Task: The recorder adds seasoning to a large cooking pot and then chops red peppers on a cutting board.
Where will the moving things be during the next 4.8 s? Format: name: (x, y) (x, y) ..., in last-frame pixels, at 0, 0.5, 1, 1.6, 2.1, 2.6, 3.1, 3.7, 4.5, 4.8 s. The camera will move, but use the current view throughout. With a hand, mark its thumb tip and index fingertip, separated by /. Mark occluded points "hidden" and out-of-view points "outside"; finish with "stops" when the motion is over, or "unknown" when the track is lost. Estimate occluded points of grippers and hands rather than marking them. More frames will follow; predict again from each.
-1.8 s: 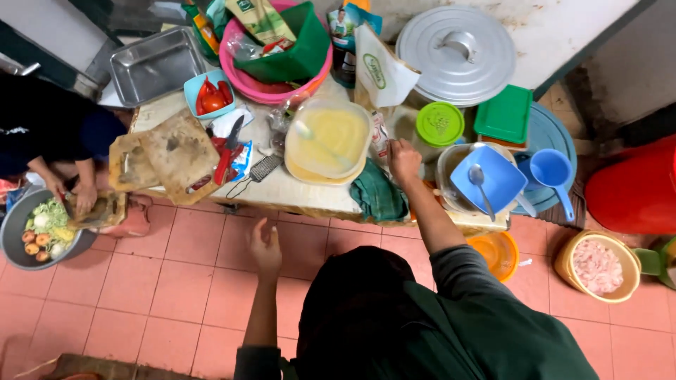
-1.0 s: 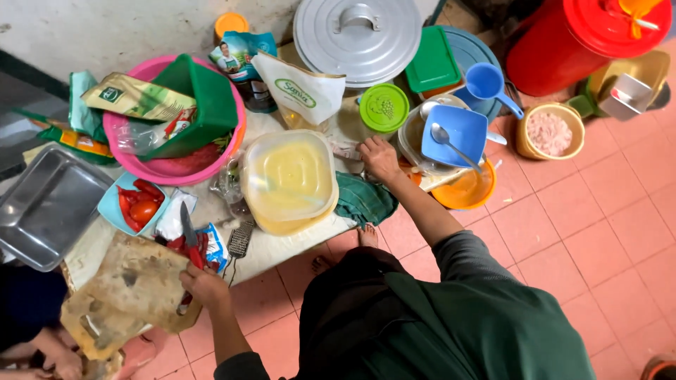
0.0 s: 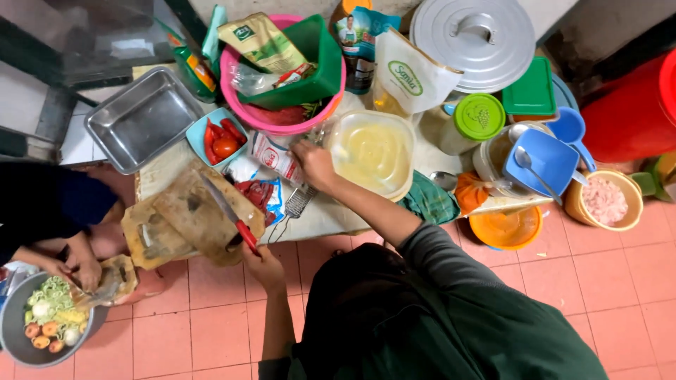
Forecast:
white and red seasoning packet: (276, 158) (267, 153) (268, 141) (332, 144) (508, 176) (535, 170) (529, 171) (545, 176) stops
red-handled knife: (231, 215) (217, 229) (227, 204) (238, 179) (282, 158) (331, 151) (349, 151) (488, 220) (488, 225) (476, 221)
left hand: (258, 245)/(249, 237) (248, 254)/(241, 247) (249, 234)/(243, 225) (257, 215)/(256, 208) (296, 199)/(290, 189) (338, 194)/(334, 186) (351, 196)/(349, 188) (457, 250)/(465, 240) (466, 203)/(464, 196) (458, 202)/(457, 195)
right hand: (291, 154)/(294, 152) (276, 154)/(274, 149) (276, 154)/(272, 145) (357, 146)/(358, 140) (556, 187)/(559, 184) (583, 177)/(588, 174) (548, 185)/(596, 157) (468, 249)/(468, 243) (493, 259)/(499, 238) (484, 257)/(491, 235)

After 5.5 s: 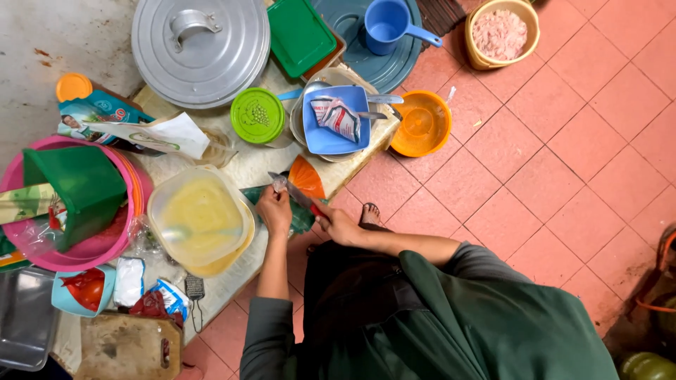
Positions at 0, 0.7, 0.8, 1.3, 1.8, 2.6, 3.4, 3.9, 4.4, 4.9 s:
red-handled knife: (299, 196) (318, 181) (306, 177) (314, 154) (314, 154) hidden hidden hidden hidden hidden
clear plastic bag of orange seasoning: (302, 177) (294, 189) (291, 191) (326, 196) (446, 194) (630, 170) outside outside outside outside
left hand: (283, 188)/(280, 187) (280, 193)/(278, 190) (280, 194)/(278, 191) (322, 198)/(322, 193) (458, 203)/(463, 197) outside outside outside outside outside
right hand: (315, 218)/(310, 194) (346, 206)/(331, 186) (336, 198)/(321, 182) (335, 200)/(337, 194) (487, 198)/(490, 200) (628, 193)/(644, 192) outside outside outside outside

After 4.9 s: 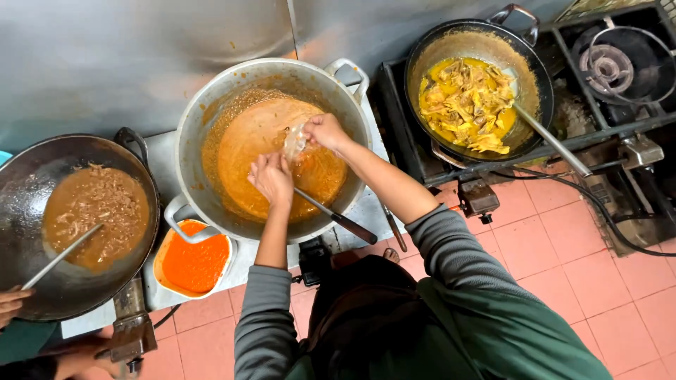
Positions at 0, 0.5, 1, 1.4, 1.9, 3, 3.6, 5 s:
clear plastic bag of orange seasoning: (296, 141) (297, 157) (299, 171) (308, 186) (309, 241) (362, 276) outside outside
left hand: (282, 159)/(281, 157) (284, 157)/(285, 152) (293, 163)/(292, 160) (276, 206)/(268, 198) (286, 263)/(280, 255) (361, 311)/(363, 296) outside outside
right hand: (305, 127)/(304, 133) (304, 143)/(302, 136) (301, 165)/(299, 160) (313, 179)/(315, 178) (330, 244)/(330, 242) (363, 295)/(361, 294) outside outside

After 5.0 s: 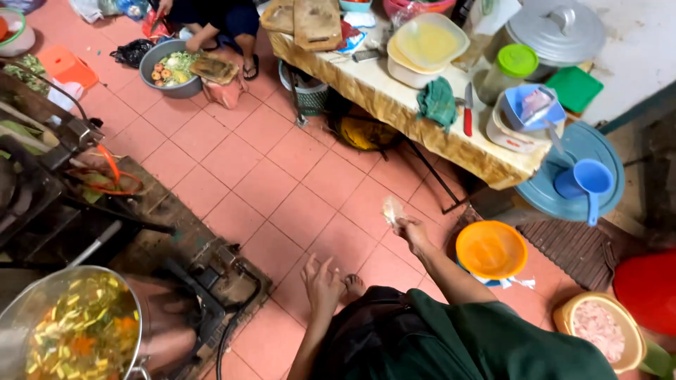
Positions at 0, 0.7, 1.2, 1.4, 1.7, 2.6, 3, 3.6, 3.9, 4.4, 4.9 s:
clear plastic bag of orange seasoning: (393, 212) (239, 65) (241, 21) (242, 6) (270, 21) hidden hidden hidden hidden hidden hidden
light wooden cutting board: (318, 21) (318, 21) (318, 21) (318, 21) (318, 21) (318, 21) (318, 21) (317, 19) outside outside outside
darker stained wooden cutting board: (278, 16) (278, 16) (278, 16) (278, 16) (278, 16) (278, 16) (278, 16) (278, 16) (303, 45) (316, 37) (316, 37)
red checked cloth: (350, 34) (350, 34) (350, 34) (350, 34) (350, 34) (350, 34) (350, 34) (350, 34) (350, 34) (352, 25) outside
left hand: (336, 268)/(330, 256) (172, 102)/(167, 97) (189, 23)/(186, 15) (189, 4)/outside outside outside (249, 2)/outside (297, 23)/(300, 29) outside outside outside
right hand: (398, 218)/(396, 219) (244, 69)/(244, 71) (240, 24)/(241, 30) (240, 9)/(242, 15) (268, 22)/(275, 26) (275, 49)/(277, 55) (296, 88)/(305, 95) (297, 29)/(302, 33) (321, 28)/(325, 31) (351, 28)/(355, 27) (447, 83)/(453, 79)

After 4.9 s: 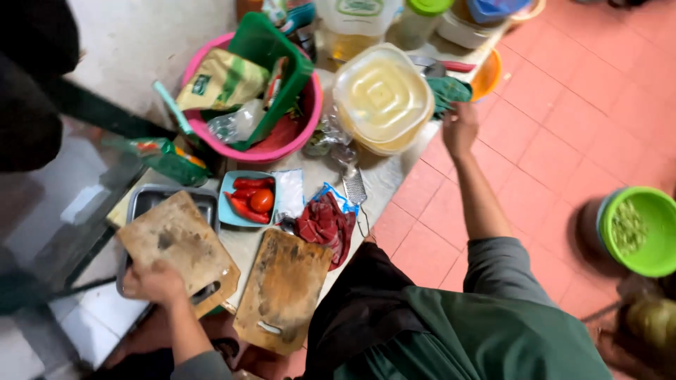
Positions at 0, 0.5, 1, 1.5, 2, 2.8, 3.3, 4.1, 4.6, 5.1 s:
red-handled knife: (444, 64) (414, 80) (430, 70) (366, 167) (272, 310) (283, 365) (281, 322) (272, 262) (298, 284) (290, 290)
light wooden cutting board: (180, 249) (169, 263) stops
red checked cloth: (325, 225) (325, 225) (325, 225) (322, 258) (301, 284) (301, 284) (301, 284) hidden hidden hidden
handful of red peppers: (247, 199) (228, 204) (211, 205) (272, 257) (250, 309) (263, 310) (247, 365) (274, 285) stops
left hand: (154, 261)/(136, 257) (217, 190)/(221, 177) (199, 199)/(199, 198) (283, 264)/(270, 253) (255, 315)/(247, 314) (260, 308)/(249, 310) (248, 358)/(238, 366) (279, 292)/(259, 288) (282, 288)/(274, 287) (281, 289)/(273, 287)
right hand: (450, 112)/(451, 104) (427, 84)/(423, 71) (448, 82)/(451, 77) (318, 228)/(315, 223) (270, 295)/(262, 288) (293, 339)/(280, 350) (303, 310)/(292, 309) (281, 288)/(276, 283) (325, 290)/(307, 276) (321, 295)/(289, 282)

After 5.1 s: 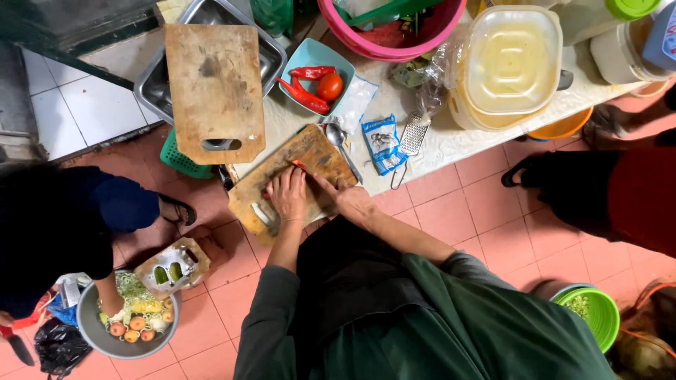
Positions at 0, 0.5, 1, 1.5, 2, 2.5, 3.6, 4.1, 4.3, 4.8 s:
handful of red peppers: (294, 170) (295, 172) (296, 167) (302, 168) (304, 167) (306, 165) stops
right hand: (336, 201)/(316, 171) (346, 206)/(329, 177) (335, 208)/(318, 170) (332, 207)/(318, 174) (347, 207)/(329, 179) (333, 203)/(317, 170) (339, 204)/(324, 176) (344, 204)/(328, 176) (343, 203)/(325, 177) (349, 201)/(331, 175)

